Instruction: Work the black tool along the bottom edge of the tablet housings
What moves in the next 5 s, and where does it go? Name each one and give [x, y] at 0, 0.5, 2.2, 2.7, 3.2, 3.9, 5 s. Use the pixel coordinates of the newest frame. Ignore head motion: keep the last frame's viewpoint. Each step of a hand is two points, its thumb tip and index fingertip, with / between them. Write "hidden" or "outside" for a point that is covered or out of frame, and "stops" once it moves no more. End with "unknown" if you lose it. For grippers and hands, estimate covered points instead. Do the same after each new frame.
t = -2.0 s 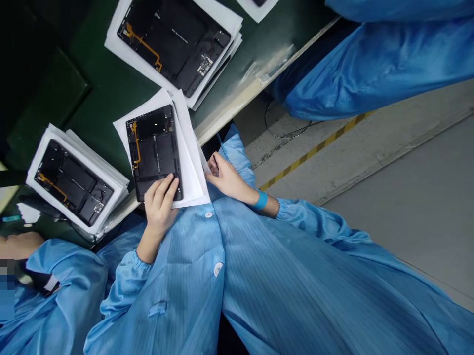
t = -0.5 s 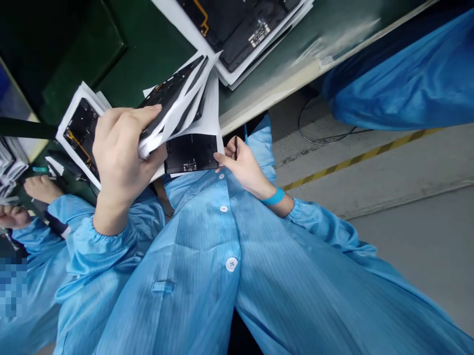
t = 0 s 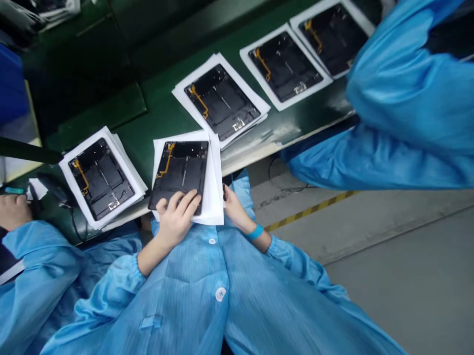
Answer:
stack of tablet housings with white sheets: [184, 176] [186, 180] [224, 99] [224, 100] [219, 115] [223, 110] [89, 25]
stack of tablet housings with white sheets: [221, 102] [221, 102] [221, 102] [238, 137] [230, 153] [214, 56] [109, 63]
thin black pry tool: [224, 193] [226, 184] [253, 70] hidden hidden hidden hidden
left hand: [187, 205]/[198, 194] [144, 205]/[148, 203] unknown
right hand: [207, 194]/[222, 194] [208, 185]/[219, 183] [240, 92]/[247, 81] [230, 80]/[238, 78] [222, 90]/[222, 99] [220, 112]/[231, 96] [90, 1]/[90, 11]

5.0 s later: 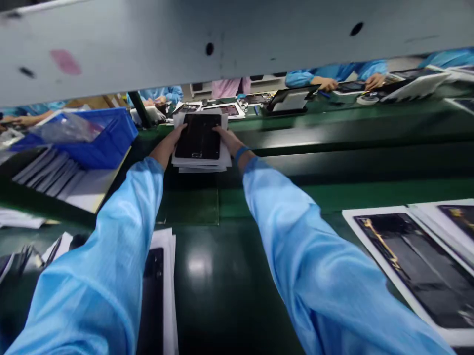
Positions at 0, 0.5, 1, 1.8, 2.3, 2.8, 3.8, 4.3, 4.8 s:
stack of tablet housings with white sheets: [201, 138] [191, 136] stops
stack of tablet housings with white sheets: [201, 166] [191, 159] stops
single tablet housing on white sheet: [416, 268] [416, 268] [416, 268] [396, 246] [393, 245] [424, 258] [297, 308] [288, 329] [263, 299]
thin black pry tool: hidden hidden hidden outside outside outside outside [368, 336] [334, 300]
right hand: [212, 128]/[207, 131] [214, 130]/[217, 135] [350, 282]/[348, 290] outside outside outside outside outside [319, 288]/[314, 302]

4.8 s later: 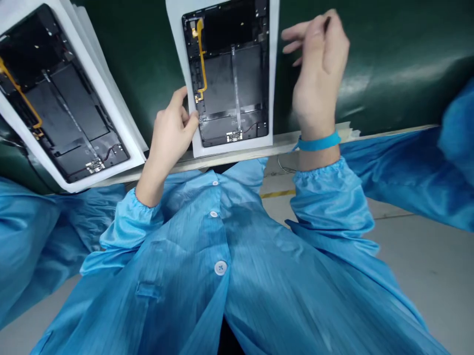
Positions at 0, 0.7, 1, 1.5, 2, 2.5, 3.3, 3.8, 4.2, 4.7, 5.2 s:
single tablet housing on white sheet: [228, 74] [228, 87] stops
thin black pry tool: [327, 24] [243, 142] [239, 142] [234, 150] [238, 148] [238, 146] [235, 142] [238, 152] [236, 152] [252, 145] [236, 148]
left hand: [198, 114]/[192, 90] [202, 145]/[203, 134] [203, 146]/[209, 136] [202, 146]/[204, 139] [198, 146]/[204, 135] [198, 146]/[203, 134] [198, 143]/[202, 133] [199, 141]/[203, 133] [205, 143]/[204, 141] [205, 141]/[203, 144] [202, 138]/[207, 141]
right hand: [312, 17]/[295, 46] [236, 138]/[228, 145] [230, 139]/[227, 149] [227, 138]/[223, 148] [226, 142]/[218, 149] [228, 142]/[220, 148] [227, 140]/[218, 148] [224, 147]/[217, 147] [225, 148]/[215, 145] [245, 141]/[232, 145] [227, 145]/[217, 143]

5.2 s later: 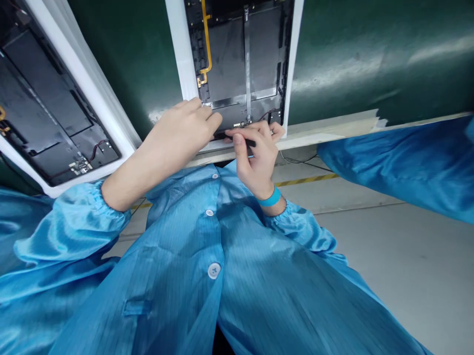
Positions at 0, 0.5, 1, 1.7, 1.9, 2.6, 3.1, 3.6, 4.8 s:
thin black pry tool: [245, 141] [251, 142] [254, 137] [243, 140] [243, 140] [240, 139] [229, 124] [229, 132] [243, 130]
left hand: [204, 129]/[209, 132] [213, 129]/[213, 134] [215, 128]/[209, 134] [200, 145]/[211, 134] [202, 141]/[212, 130] [195, 132]/[195, 128] [204, 141]/[200, 135] [199, 142]/[203, 142] [214, 134]/[215, 131]
right hand: [234, 138]/[222, 135] [241, 139]/[226, 136] [242, 134]/[227, 133] [230, 138]/[218, 135] [229, 138]/[217, 137] [227, 136]/[214, 136] [218, 123]/[221, 133] [221, 131]/[220, 139] [233, 130]/[226, 134]

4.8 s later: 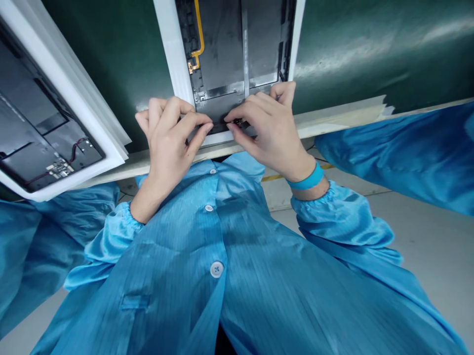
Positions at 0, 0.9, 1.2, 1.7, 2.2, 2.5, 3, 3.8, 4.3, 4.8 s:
thin black pry tool: [241, 122] [229, 123] [228, 124] [223, 123] [221, 125] [223, 124] [223, 126] [263, 128] [234, 120] [226, 127]
left hand: [209, 127]/[210, 124] [206, 125]/[201, 122] [204, 124]/[200, 123] [203, 129]/[197, 125] [201, 118]/[196, 129] [202, 120]/[197, 131] [201, 125]/[195, 125] [200, 118]/[195, 131] [200, 120]/[194, 130] [200, 126]/[198, 130]
right hand: [229, 122]/[222, 127] [215, 123]/[208, 129] [217, 123]/[210, 131] [208, 119]/[203, 129] [206, 120]/[206, 131] [208, 120]/[205, 128] [204, 122]/[203, 130] [286, 132]/[246, 119] [227, 153]/[209, 138] [211, 155]/[199, 148]

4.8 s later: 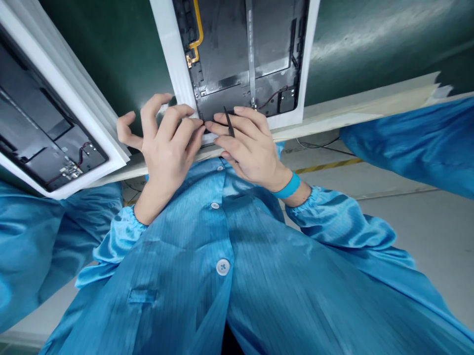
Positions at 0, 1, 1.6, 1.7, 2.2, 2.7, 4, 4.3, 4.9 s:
thin black pry tool: [230, 123] [224, 122] [226, 123] [226, 122] [226, 122] [224, 123] [224, 114] stops
left hand: [201, 124]/[200, 128] [201, 123]/[194, 128] [205, 119]/[198, 126] [205, 119]/[198, 126] [200, 121]/[196, 126] [205, 119]/[199, 126] [207, 118]/[198, 126] [206, 118]/[202, 125] [199, 130]/[194, 139]
right hand: [214, 154]/[203, 147] [214, 150]/[209, 147] [225, 153]/[207, 147] [224, 153]/[207, 145] [225, 154]/[208, 145] [222, 153]/[206, 146] [226, 146]/[206, 140] [221, 145]/[207, 140] [225, 146]/[203, 142]

